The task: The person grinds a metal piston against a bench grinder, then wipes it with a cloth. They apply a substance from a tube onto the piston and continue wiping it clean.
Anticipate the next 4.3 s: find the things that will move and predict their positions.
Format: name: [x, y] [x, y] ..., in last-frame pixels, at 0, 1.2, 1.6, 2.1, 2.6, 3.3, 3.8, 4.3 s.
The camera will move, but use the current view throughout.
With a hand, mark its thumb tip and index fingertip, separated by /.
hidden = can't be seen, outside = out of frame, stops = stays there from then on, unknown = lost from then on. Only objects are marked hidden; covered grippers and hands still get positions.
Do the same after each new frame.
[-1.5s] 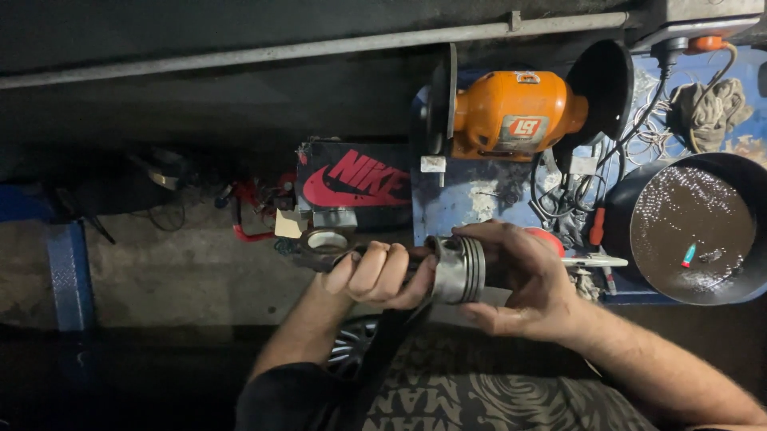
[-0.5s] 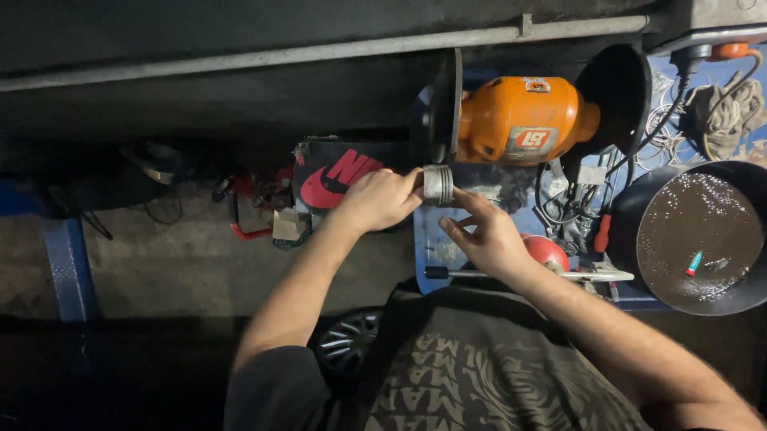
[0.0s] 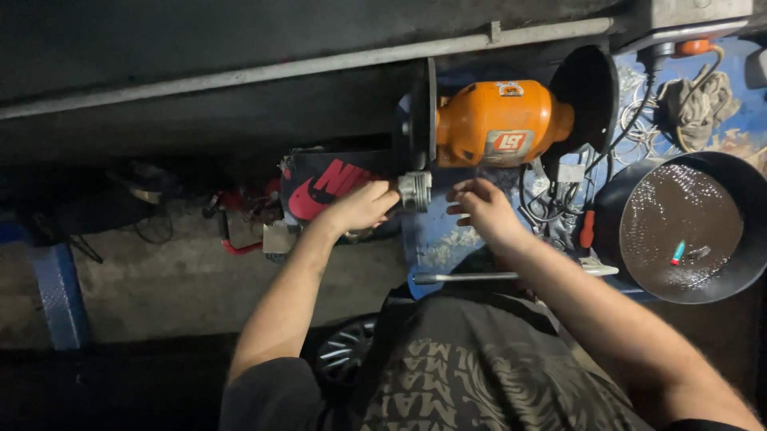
metal piston with connecting rod: [401, 194] [503, 317] [570, 339] [609, 350] [645, 378] [629, 423] [579, 400] outside
dirty grey cloth rag: [575, 292] [575, 292] [585, 311] [660, 387] [661, 393] outside [672, 396] outside
left hand: [402, 195]/[389, 214] [490, 331]/[502, 333] [562, 345]/[567, 361] [627, 363]/[616, 332] [651, 395]/[630, 371] outside [587, 406]/[585, 415] outside
right hand: [461, 197]/[454, 188] [579, 336]/[583, 327] [597, 325]/[606, 301] [683, 383]/[678, 366] [657, 416]/[655, 407] outside/[630, 430] [718, 380]/[682, 371] outside

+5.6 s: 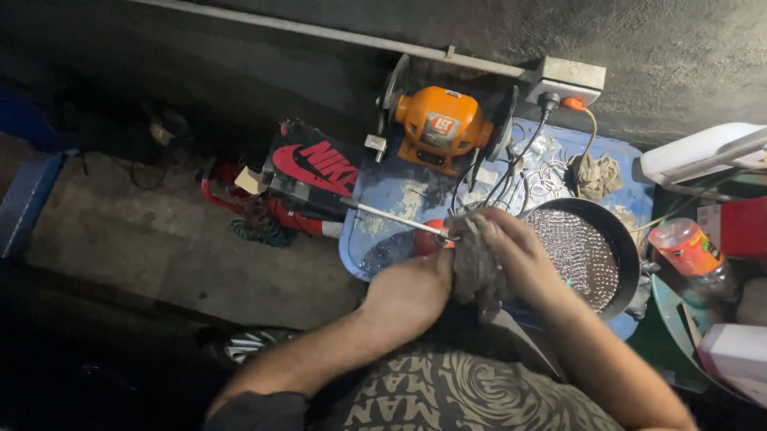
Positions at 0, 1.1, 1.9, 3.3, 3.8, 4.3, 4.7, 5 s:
metal piston with connecting rod: [458, 249] [427, 278] [446, 268] [456, 241] [521, 208] [529, 212] [503, 228] [510, 230]
dirty grey cloth rag: [476, 263] [457, 293] [453, 265] [472, 271] [494, 240] [495, 234] [470, 261] [479, 263]
left hand: [438, 273]/[442, 267] [429, 304]/[426, 291] [425, 284]/[424, 284] [469, 259]/[471, 226] [461, 315]/[457, 318] [491, 284]/[474, 231] [480, 300]/[472, 257] [489, 321]/[486, 268]
right hand: [471, 223]/[454, 207] [521, 365]/[464, 320] [452, 256]/[449, 237] [449, 273]/[443, 261] [500, 225]/[479, 225] [505, 228]/[494, 219] [460, 276]/[457, 237] [482, 250]/[469, 257]

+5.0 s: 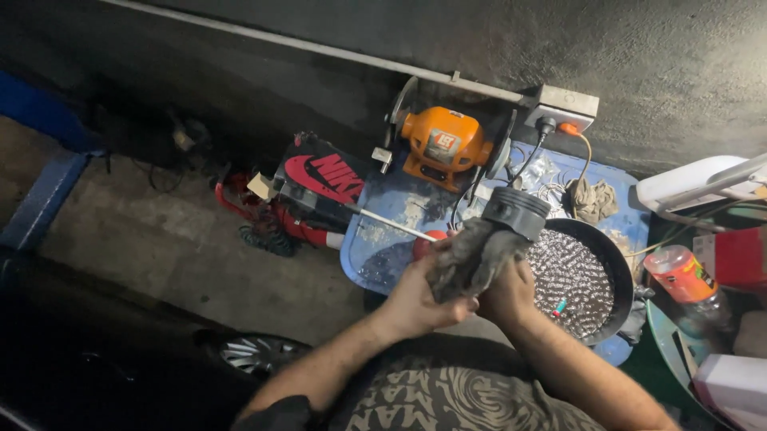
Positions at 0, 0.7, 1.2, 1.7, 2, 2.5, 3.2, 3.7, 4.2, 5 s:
metal piston with connecting rod: [501, 229] [485, 223] [470, 254] [455, 278] [438, 267] [417, 269] [414, 256] [413, 266] [424, 256] [431, 256]
dirty grey cloth rag: [471, 259] [458, 272] [458, 299] [469, 311] [472, 292] [456, 282] [427, 259] [474, 307] [451, 270] [440, 256]
left hand: [477, 312]/[478, 264] [438, 273]/[447, 259] [422, 274]/[419, 255] [467, 284]/[477, 254] [453, 274]/[451, 237] [410, 281]/[433, 246] [403, 238]/[423, 232] [402, 249]/[430, 249] [416, 271]/[415, 229] [446, 281]/[428, 239]
right hand: [475, 248]/[463, 254] [467, 263]/[463, 242] [468, 272]/[456, 278] [460, 288]/[449, 310] [492, 245]/[447, 259] [455, 253]/[443, 263] [448, 289]/[428, 283] [514, 303]/[485, 301] [456, 302]/[445, 277] [454, 286]/[426, 245]

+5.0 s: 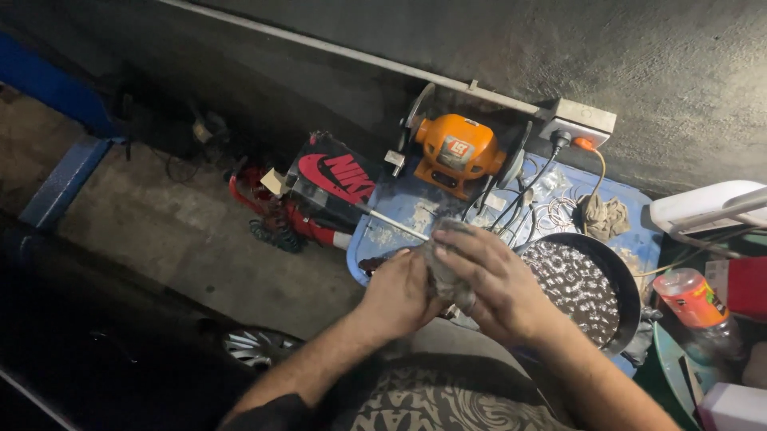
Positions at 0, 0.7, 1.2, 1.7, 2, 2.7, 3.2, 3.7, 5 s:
metal piston with connecting rod: [439, 263] [433, 281] [460, 297] [451, 294] [452, 284] [424, 217] [420, 199] [443, 221] [496, 246]
dirty grey cloth rag: [448, 263] [486, 280] [531, 290] [499, 284] [497, 268] [485, 285] [469, 238] [418, 241] hidden
left hand: [451, 289]/[437, 246] [449, 311]/[415, 254] [460, 342]/[440, 259] [420, 253]/[480, 302] [446, 290]/[481, 324] [423, 225]/[452, 235] [421, 217]/[440, 219] [429, 228]/[437, 229] [469, 266]/[481, 256]
right hand: [460, 294]/[434, 251] [499, 293]/[472, 259] [513, 287]/[445, 246] [474, 283]/[466, 229] [474, 281]/[463, 279] [467, 292]/[444, 299] [459, 264]/[440, 226] [421, 269]/[427, 261] [470, 265]/[470, 246]

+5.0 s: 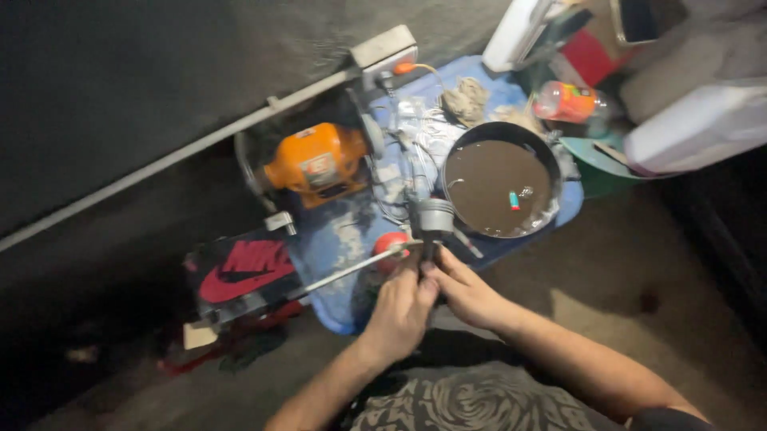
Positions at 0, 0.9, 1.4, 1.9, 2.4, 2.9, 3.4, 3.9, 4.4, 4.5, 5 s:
metal piston with connecting rod: [433, 233] [615, 212] [618, 217] [573, 176] [545, 158] [534, 149] [531, 139] [531, 122] [527, 125] stops
white pen-shaped tube with teal and red bands: [467, 244] [467, 244] [471, 246] [500, 245] [497, 270] [533, 220] [564, 168] [542, 157] stops
left hand: [431, 280]/[430, 252] [654, 257]/[634, 244] [483, 259]/[467, 257] [502, 244]/[493, 251] [524, 246]/[513, 240] [580, 206]/[557, 182] [591, 162]/[588, 158] [567, 155]/[559, 158] [558, 156]/[553, 156] [559, 156]/[553, 158] [566, 156]/[553, 161]
right hand: [428, 267]/[413, 247] [647, 301]/[586, 237] [665, 267]/[627, 245] [594, 244]/[595, 223] [562, 225]/[565, 206] [547, 217]/[549, 198] [545, 198]/[538, 180] [547, 173]/[551, 169] [541, 179]/[534, 169] [541, 183]/[536, 169] [539, 177]/[534, 169]

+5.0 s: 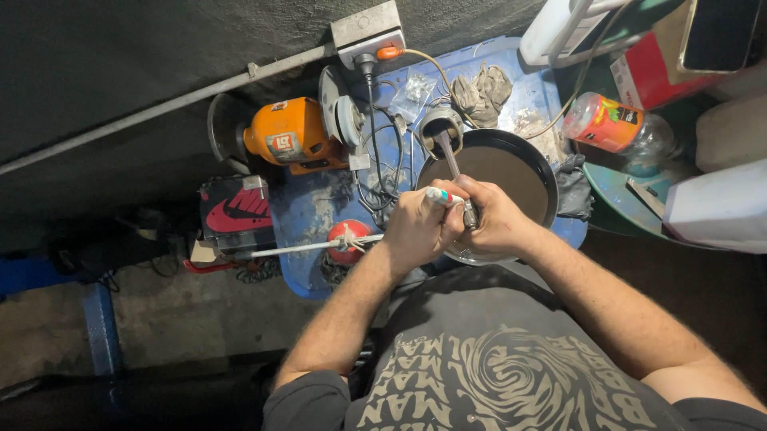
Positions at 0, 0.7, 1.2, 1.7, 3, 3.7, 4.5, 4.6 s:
metal piston with connecting rod: [449, 156] [448, 158] [449, 157] [448, 159] [477, 221] [472, 232] stops
white pen-shaped tube with teal and red bands: [445, 198] [444, 201] [439, 195] [435, 189] [426, 222] [442, 212] [447, 206] [446, 205]
left hand: [464, 204]/[455, 205] [460, 205]/[460, 202] [456, 203]/[456, 203] [451, 201]/[450, 202] [456, 227]/[462, 204] [470, 213]/[472, 202] stops
right hand: [453, 213]/[446, 204] [452, 214]/[447, 205] [444, 230]/[444, 206] [441, 235]/[439, 200] [459, 239]/[469, 216] [450, 232]/[467, 220] [444, 240]/[469, 221] [445, 239]/[468, 221]

